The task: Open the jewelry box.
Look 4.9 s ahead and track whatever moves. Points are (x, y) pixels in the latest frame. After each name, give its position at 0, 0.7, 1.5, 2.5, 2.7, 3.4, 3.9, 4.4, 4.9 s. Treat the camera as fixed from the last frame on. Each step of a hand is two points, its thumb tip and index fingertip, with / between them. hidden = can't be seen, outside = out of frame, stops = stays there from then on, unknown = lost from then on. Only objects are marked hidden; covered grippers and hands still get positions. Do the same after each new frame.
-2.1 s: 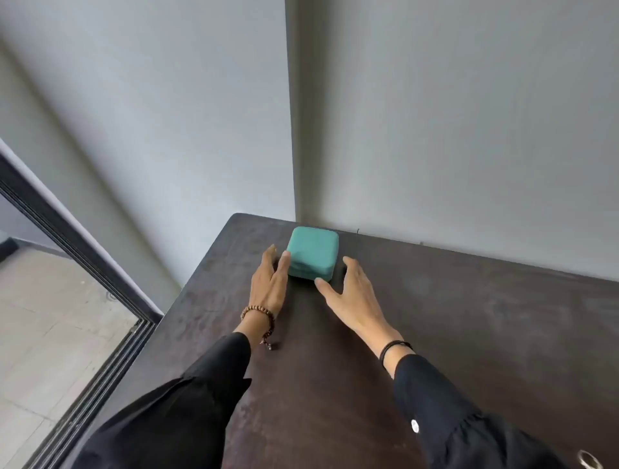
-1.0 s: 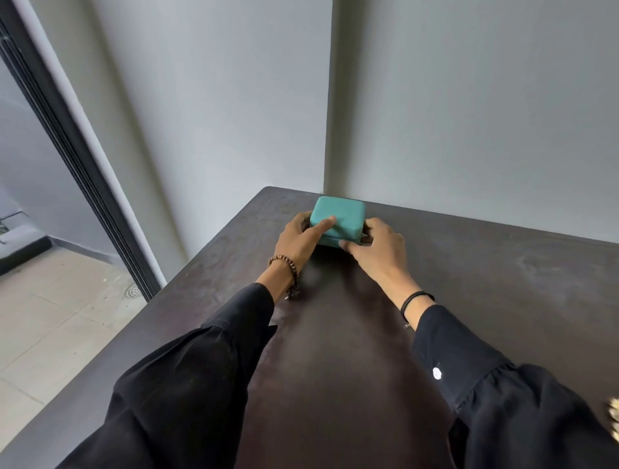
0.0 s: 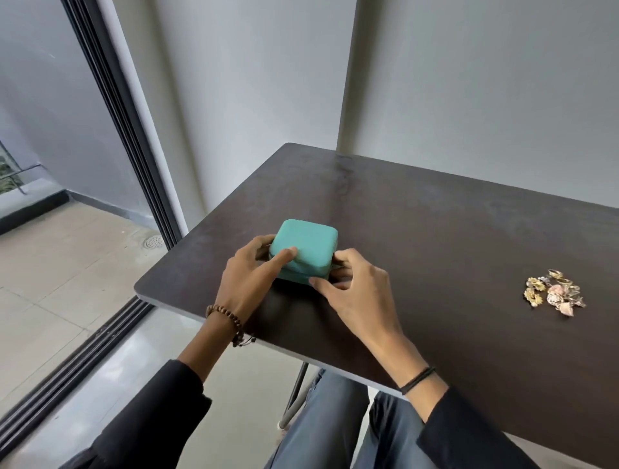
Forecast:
teal jewelry box: (304, 250) (294, 257) (291, 257) (291, 252) (292, 251) (297, 244) (292, 244) (298, 255) (304, 247)
left hand: (296, 248)/(284, 236) (302, 288)/(282, 230) (287, 286)/(287, 234) (289, 268)/(291, 243) (291, 269)/(290, 235) (315, 263)/(293, 223) (310, 268)/(295, 220) (310, 277)/(264, 203) (306, 278)/(272, 206)
right hand: (313, 280)/(328, 259) (331, 272)/(324, 261) (327, 240)/(319, 243) (326, 240)/(319, 245) (331, 234)/(329, 240) (317, 253)/(315, 258) (300, 250)/(293, 252) (266, 223)/(273, 227) (289, 213)/(308, 220)

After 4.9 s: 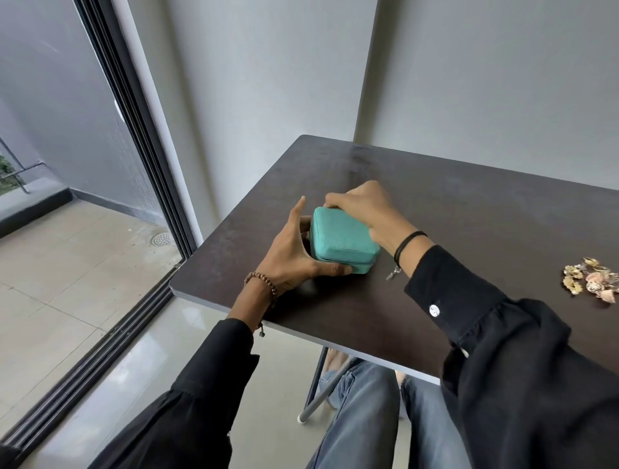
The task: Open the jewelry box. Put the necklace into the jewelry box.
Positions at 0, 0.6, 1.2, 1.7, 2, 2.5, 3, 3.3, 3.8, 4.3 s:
thin gold necklace with small pendant: hidden (357, 250) (357, 240) (355, 235) (354, 214) (379, 213) (445, 207) (459, 213) (462, 220) (454, 203)
left hand: (345, 271)/(304, 198) (332, 202)/(327, 218) (318, 194)/(316, 212) (318, 193)/(318, 209) (318, 194)/(320, 207) (341, 168)/(341, 175) (440, 153)/(437, 171) (464, 156)/(456, 169) (476, 191)/(469, 181) (475, 175)/(463, 162)
right hand: (324, 204)/(345, 211) (377, 230)/(368, 237) (367, 221)/(361, 224) (349, 206)/(350, 212) (358, 178)/(355, 181) (380, 167)/(373, 181) (445, 165)/(435, 174) (476, 164)/(465, 170) (491, 169)/(486, 170) (492, 177)/(485, 185)

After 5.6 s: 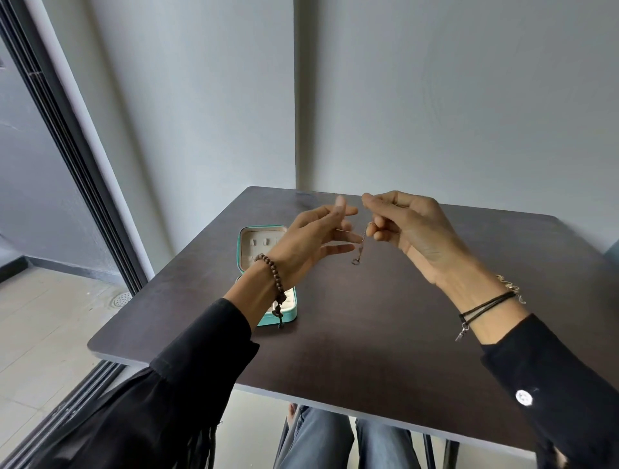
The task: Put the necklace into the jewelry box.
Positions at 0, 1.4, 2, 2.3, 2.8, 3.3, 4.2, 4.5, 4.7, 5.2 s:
thin gold necklace with small pendant: (361, 244) (363, 255) (406, 281) (401, 269) (475, 288) (437, 317) (421, 312) stops
left hand: (345, 205)/(358, 215) (341, 180)/(348, 195) (392, 212)/(383, 227) (398, 206)/(403, 217) (439, 206)/(443, 214) (438, 251)/(432, 258) (389, 254)/(391, 251) (317, 254)/(321, 252) (259, 260)/(264, 256) (236, 275)/(241, 266)
right hand: (364, 198)/(365, 209) (381, 211)/(376, 230) (384, 177)/(385, 208) (413, 195)/(426, 220) (479, 209)/(466, 218) (447, 256)/(442, 260) (395, 257)/(396, 256) (326, 257)/(328, 255) (280, 264)/(282, 264) (256, 276)/(250, 273)

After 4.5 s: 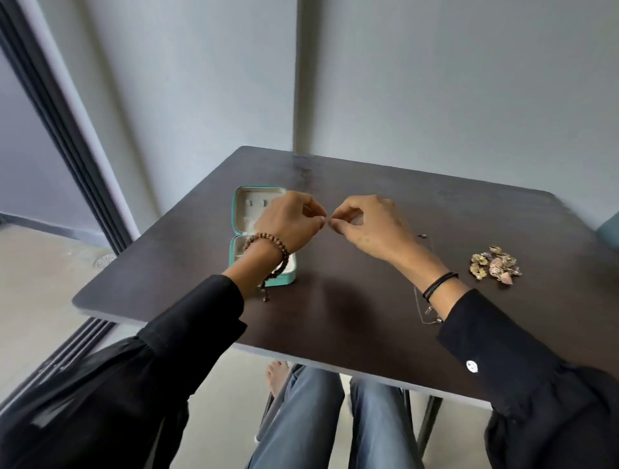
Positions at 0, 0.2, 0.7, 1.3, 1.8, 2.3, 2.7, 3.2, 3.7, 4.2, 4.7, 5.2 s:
silver necklace with small pendant: (262, 246) (262, 246) (259, 247) (256, 242) (282, 175) (322, 214) (341, 212) (357, 222) (376, 217) (393, 231) (381, 227) (377, 218)
left hand: (321, 217)/(325, 215) (260, 220)/(265, 216) (234, 235)/(239, 226) (231, 229)/(237, 220) (278, 146)/(296, 176) (317, 130)/(318, 152) (340, 134)/(338, 156) (355, 199)/(351, 205) (369, 166)/(364, 174) (400, 153)/(393, 159) (409, 157)/(404, 148) (400, 149)/(396, 143)
right hand: (331, 220)/(333, 219) (282, 225)/(284, 225) (256, 237)/(249, 234) (255, 225)/(254, 230) (298, 156)/(295, 160) (339, 153)/(337, 164) (363, 137)/(359, 166) (392, 130)/(393, 156) (401, 154)/(401, 171) (406, 161)/(403, 180) (415, 159)/(410, 162) (387, 164)/(396, 155)

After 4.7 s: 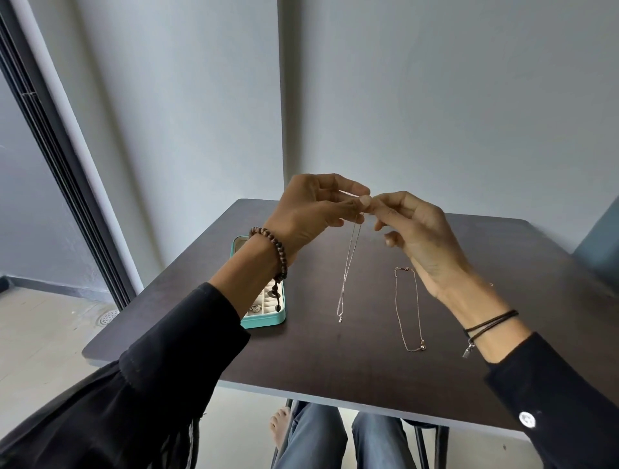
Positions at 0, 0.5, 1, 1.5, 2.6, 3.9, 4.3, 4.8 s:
silver necklace with small pendant: (349, 263) (344, 256) (348, 272) (361, 272) (371, 295) (365, 300) stops
silver necklace with oval pendant: (243, 310) (243, 310) (243, 310) (243, 310) (243, 310) (243, 310) (243, 310) (224, 309)
left hand: (365, 204)/(362, 198) (357, 199)/(354, 194) (363, 204)/(354, 214) (362, 219)/(357, 222) (374, 241)/(368, 245) (267, 267)/(265, 268) (233, 292)/(227, 284) (216, 292)/(214, 286)
right hand: (372, 205)/(369, 207) (349, 211)/(356, 203) (357, 212)/(353, 209) (378, 217)/(373, 216) (381, 243)/(378, 243) (282, 273)/(283, 272) (254, 302)/(237, 292) (239, 298)/(229, 300)

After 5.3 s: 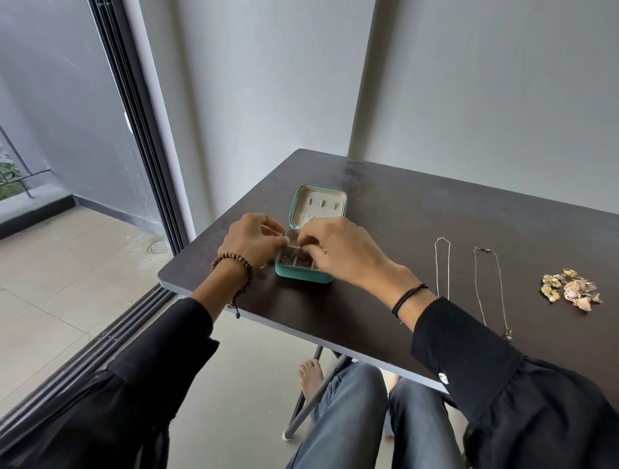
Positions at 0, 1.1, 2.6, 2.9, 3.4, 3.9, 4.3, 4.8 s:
silver necklace with oval pendant: (295, 251) (383, 223) (409, 258) (424, 236) (469, 233) (416, 259) (399, 271) (397, 278)
left hand: (289, 238)/(283, 233) (391, 178)/(381, 188) (437, 145)/(427, 163) (408, 172)/(402, 204) (476, 109)/(473, 137) (423, 189)/(413, 198) (402, 215)/(401, 216) (424, 229)/(427, 229)
right hand: (307, 245)/(301, 245) (397, 213)/(400, 195) (417, 170)/(413, 193) (492, 114)/(477, 140) (509, 110)/(499, 129) (437, 193)/(434, 201) (412, 217)/(414, 222) (457, 225)/(453, 227)

